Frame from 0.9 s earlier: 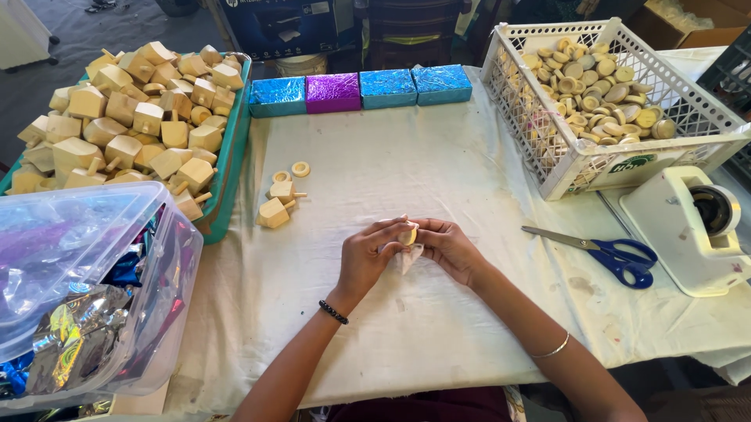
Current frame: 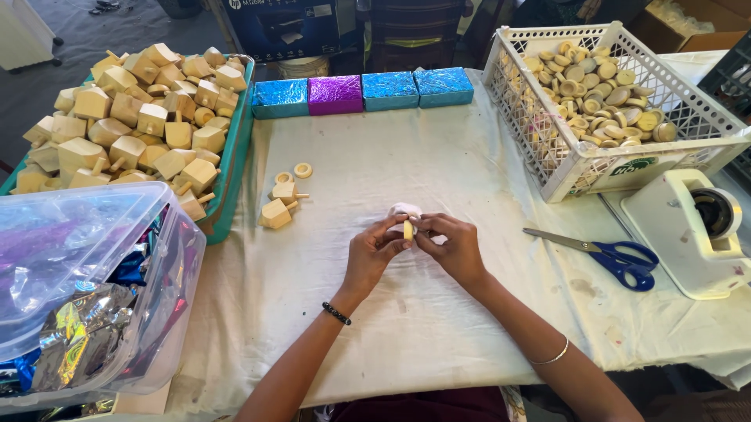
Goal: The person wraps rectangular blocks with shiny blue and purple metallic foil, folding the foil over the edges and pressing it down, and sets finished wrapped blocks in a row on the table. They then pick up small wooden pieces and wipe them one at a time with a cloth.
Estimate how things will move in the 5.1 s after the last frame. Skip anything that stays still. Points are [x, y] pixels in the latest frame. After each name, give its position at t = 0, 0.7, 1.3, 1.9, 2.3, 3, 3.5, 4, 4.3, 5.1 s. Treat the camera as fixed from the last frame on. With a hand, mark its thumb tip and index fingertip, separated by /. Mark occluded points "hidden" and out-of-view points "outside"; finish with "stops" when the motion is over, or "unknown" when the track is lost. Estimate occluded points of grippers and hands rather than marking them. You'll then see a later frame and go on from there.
small round wooden disc: [407, 231] [411, 227] [402, 224] [410, 228] [399, 227] [404, 235] [405, 233] [393, 222] [400, 224] [406, 236]
small white wiping cloth: [407, 215] [405, 212] [417, 221] [416, 214] [408, 219] [414, 220] [414, 219] [416, 235] [410, 216] [417, 251]
left hand: [411, 242]/[407, 217] [405, 230]/[408, 221] [405, 240]/[402, 210] [409, 233]/[408, 213] [392, 224]/[401, 214] [399, 232]/[409, 220] [398, 233]/[409, 220] [394, 226]/[398, 215] [400, 230]/[408, 222] [406, 247]/[404, 218]
right hand: [416, 234]/[414, 220] [421, 228]/[418, 214] [423, 221]/[421, 212] [422, 219]/[419, 209] [413, 235]/[412, 224] [414, 232]/[412, 218] [416, 232]/[414, 220] [418, 229]/[417, 218] [418, 235]/[413, 224] [417, 241]/[404, 233]

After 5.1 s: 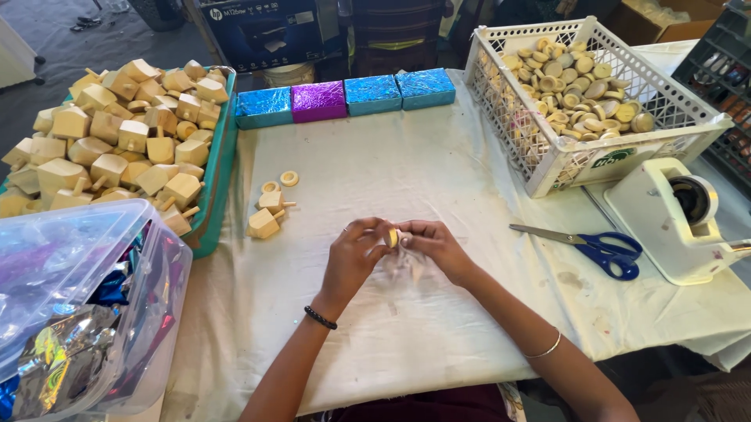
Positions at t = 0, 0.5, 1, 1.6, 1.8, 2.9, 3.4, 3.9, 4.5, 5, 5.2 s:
small white wiping cloth: [405, 251] [391, 227] [415, 260] [396, 226] [398, 228] [403, 223] [396, 219] [407, 218] [402, 217] [408, 236] [398, 216]
left hand: [393, 248]/[389, 219] [380, 230]/[393, 239] [391, 244]/[391, 226] [382, 229]/[395, 240] [390, 234]/[401, 246] [401, 238]/[396, 231] [396, 240]/[398, 226] [398, 242]/[395, 219] [398, 242]/[400, 236] [400, 246]/[392, 228] [388, 231]/[392, 235]
right hand: [404, 241]/[391, 234] [404, 237]/[394, 223] [406, 242]/[396, 237] [402, 235]/[398, 222] [402, 238]/[397, 225] [404, 233]/[402, 221] [401, 230]/[398, 214] [410, 220]/[406, 213] [405, 235]/[399, 221] [410, 233]/[410, 228] [404, 236]/[398, 221]

